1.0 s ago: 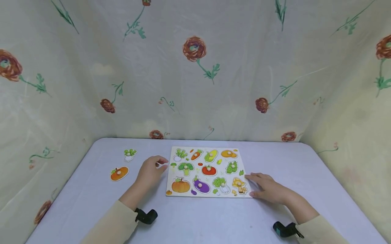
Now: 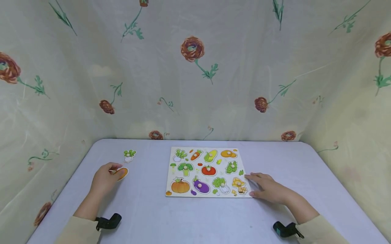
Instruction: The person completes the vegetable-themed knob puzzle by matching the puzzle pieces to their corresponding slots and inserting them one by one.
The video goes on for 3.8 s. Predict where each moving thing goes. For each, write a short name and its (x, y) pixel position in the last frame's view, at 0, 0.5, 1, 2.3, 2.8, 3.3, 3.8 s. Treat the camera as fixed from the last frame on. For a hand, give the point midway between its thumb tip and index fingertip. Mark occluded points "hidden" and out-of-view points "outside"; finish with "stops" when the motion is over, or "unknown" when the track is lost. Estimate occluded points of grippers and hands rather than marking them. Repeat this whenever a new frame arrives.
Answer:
orange pumpkin puzzle piece: (120, 174) (120, 174) (120, 174) (156, 174) (176, 184) (180, 186) (181, 186)
left hand: (136, 166) (132, 170) (132, 170) (167, 170) (185, 179) (189, 180) (191, 181)

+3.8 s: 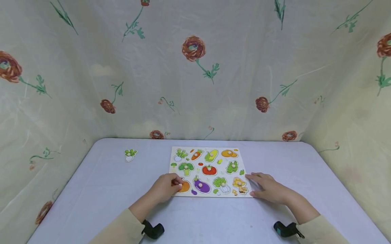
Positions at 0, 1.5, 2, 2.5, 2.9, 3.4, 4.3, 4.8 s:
white radish puzzle piece with green leaves: (130, 155) (130, 155) (130, 154) (131, 154) (133, 152) (146, 146) (176, 150) (181, 155)
left hand: (192, 181) (144, 147) (142, 152) (142, 152) (144, 150) (156, 144) (185, 148) (189, 152)

